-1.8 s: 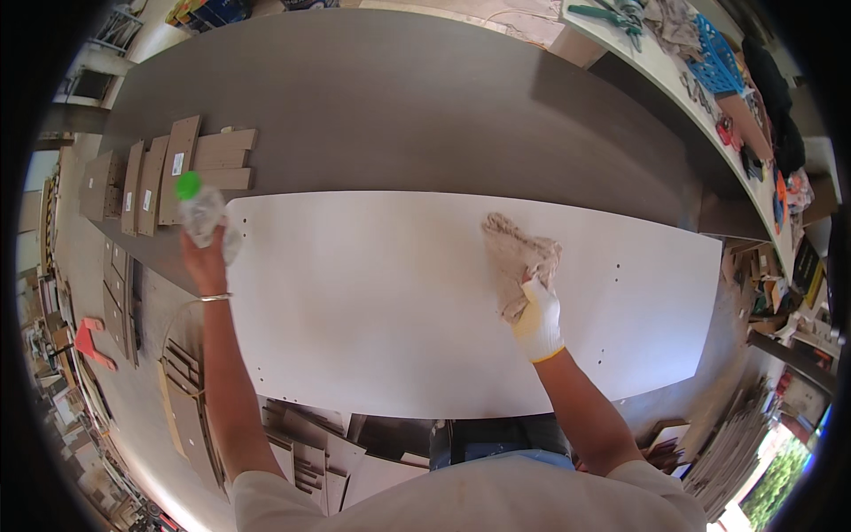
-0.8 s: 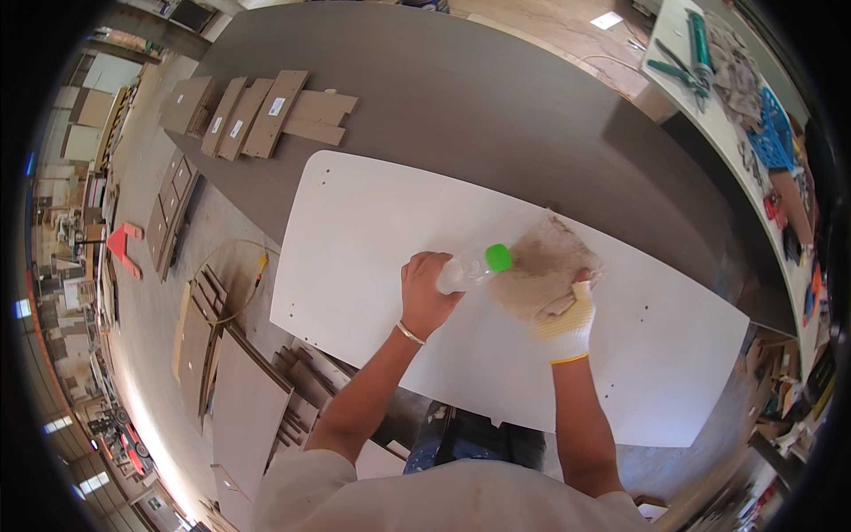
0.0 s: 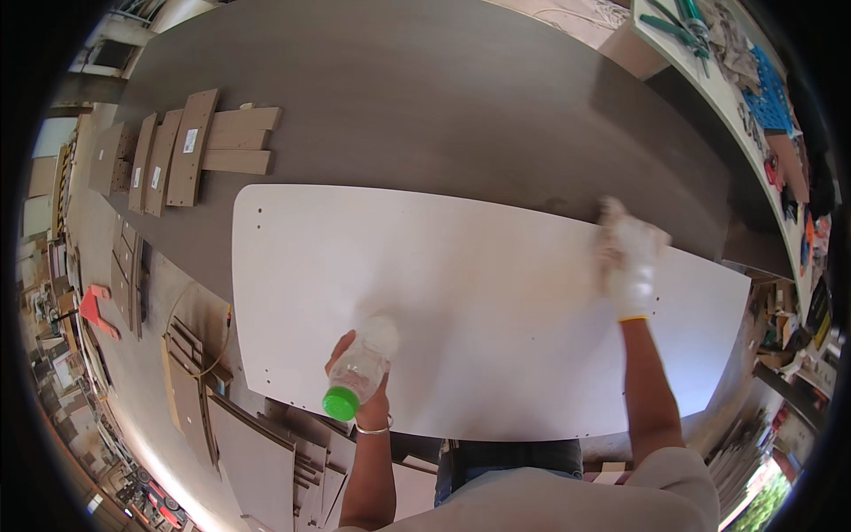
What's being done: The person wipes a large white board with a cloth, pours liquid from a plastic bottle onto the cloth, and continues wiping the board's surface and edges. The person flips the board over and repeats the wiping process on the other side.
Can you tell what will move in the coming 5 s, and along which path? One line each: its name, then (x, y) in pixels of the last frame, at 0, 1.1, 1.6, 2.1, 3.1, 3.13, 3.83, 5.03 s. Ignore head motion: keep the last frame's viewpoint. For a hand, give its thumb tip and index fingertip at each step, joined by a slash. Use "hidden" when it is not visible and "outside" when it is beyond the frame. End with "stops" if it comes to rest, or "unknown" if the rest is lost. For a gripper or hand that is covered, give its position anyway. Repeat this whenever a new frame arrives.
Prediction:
clear plastic bottle with green cap: (362, 366) (607, 324) (640, 321) (629, 322) (639, 337) (640, 336) (633, 331) (635, 321)
beige wiping cloth: (628, 243) (716, 273) (743, 289) (732, 290) (721, 278) (713, 273) (731, 332) (733, 336)
left hand: (386, 357)/(346, 340) (616, 329)/(603, 304) (644, 327)/(640, 301) (639, 326)/(628, 300) (656, 339)/(633, 301) (657, 338)/(634, 300) (648, 333)/(627, 302) (646, 327)/(626, 299)
right hand: (591, 237)/(595, 220) (707, 276)/(712, 271) (737, 283)/(741, 279) (734, 286)/(737, 285) (710, 279)/(719, 264) (704, 278)/(712, 265) (722, 334)/(732, 323) (720, 348)/(734, 336)

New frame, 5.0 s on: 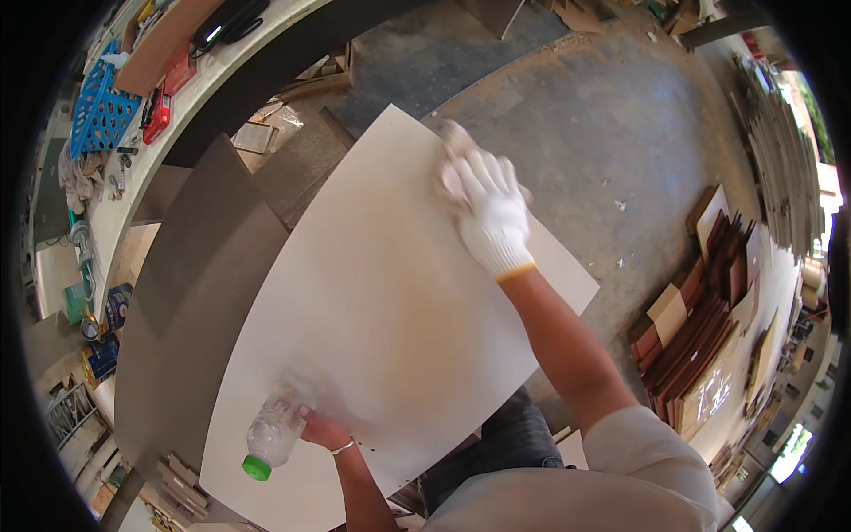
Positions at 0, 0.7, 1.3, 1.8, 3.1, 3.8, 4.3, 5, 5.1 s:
clear plastic bottle with green cap: (277, 428) (274, 428) (266, 422) (265, 428) (255, 417) (253, 411) (260, 411) (267, 412) (268, 413)
beige wiping cloth: (476, 173) (512, 214) (532, 228) (572, 267) (575, 269) (535, 348) (493, 333) (522, 303) (516, 295)
left hand: (302, 405)/(285, 393) (295, 406)/(275, 393) (291, 400)/(275, 384) (285, 406)/(267, 391) (281, 398)/(265, 384) (281, 394)/(259, 386) (288, 393)/(269, 380) (294, 394)/(277, 384) (295, 393)/(278, 382)
right hand: (481, 215)/(474, 173) (499, 241)/(498, 206) (539, 264)/(542, 229) (556, 285)/(559, 254) (557, 280)/(562, 254) (520, 375)/(519, 355) (500, 332)/(494, 309) (466, 388)/(456, 367) (464, 371)/(456, 346)

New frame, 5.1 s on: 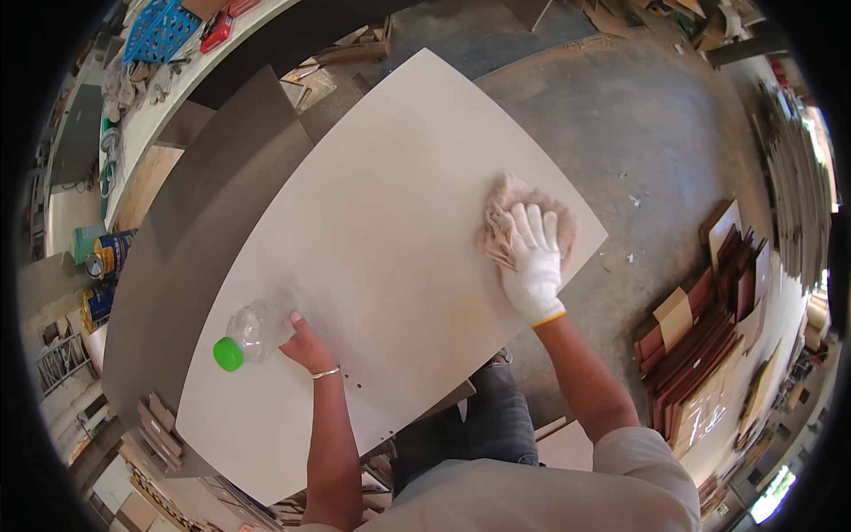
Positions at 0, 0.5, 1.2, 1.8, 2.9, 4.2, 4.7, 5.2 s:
clear plastic bottle with green cap: (258, 331) (264, 334) (267, 341) (265, 333) (264, 324) (248, 190) (212, 177) (216, 180)
beige wiping cloth: (527, 226) (461, 197) (472, 164) (470, 167) (346, 182) (477, 183) (484, 268) (465, 208)
left hand: (290, 312)/(275, 302) (297, 316)/(279, 307) (298, 321)/(280, 315) (301, 314)/(286, 311) (295, 306)/(272, 306) (287, 191)/(267, 177) (243, 177)/(217, 168) (309, 388)/(282, 388)
right hand: (468, 303)/(463, 271) (460, 234)/(442, 200) (463, 191)/(455, 171) (460, 190)/(453, 169) (337, 214)/(334, 201) (527, 174)/(492, 160) (482, 311)/(473, 273) (465, 244)/(445, 216)

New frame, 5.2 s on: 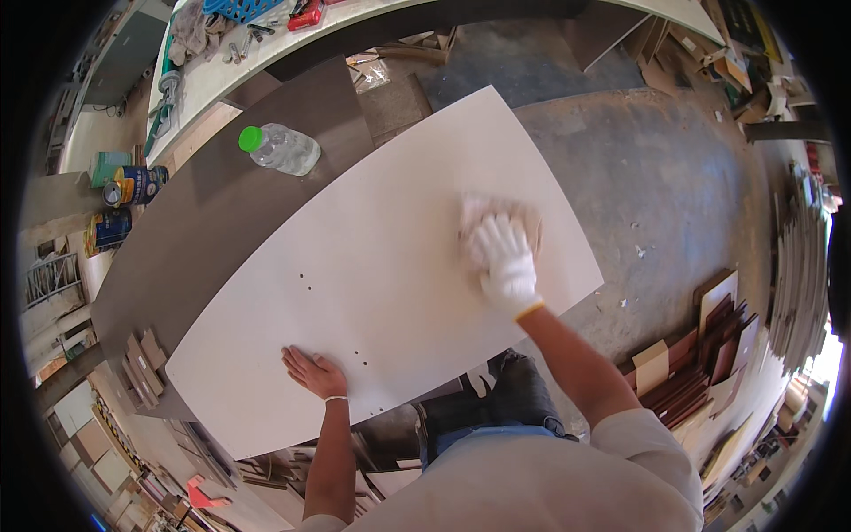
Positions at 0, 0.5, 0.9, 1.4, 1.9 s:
beige wiping cloth: (497, 233) (520, 267) (343, 315) (444, 315) (479, 244)
left hand: (315, 352)/(289, 347) (284, 372)/(264, 370) (286, 376)/(265, 376) (288, 376)/(266, 376) (283, 371)/(262, 370)
right hand: (489, 263)/(480, 235) (520, 293)/(510, 265) (359, 333)/(340, 324) (436, 350)/(420, 332) (448, 297)/(439, 279)

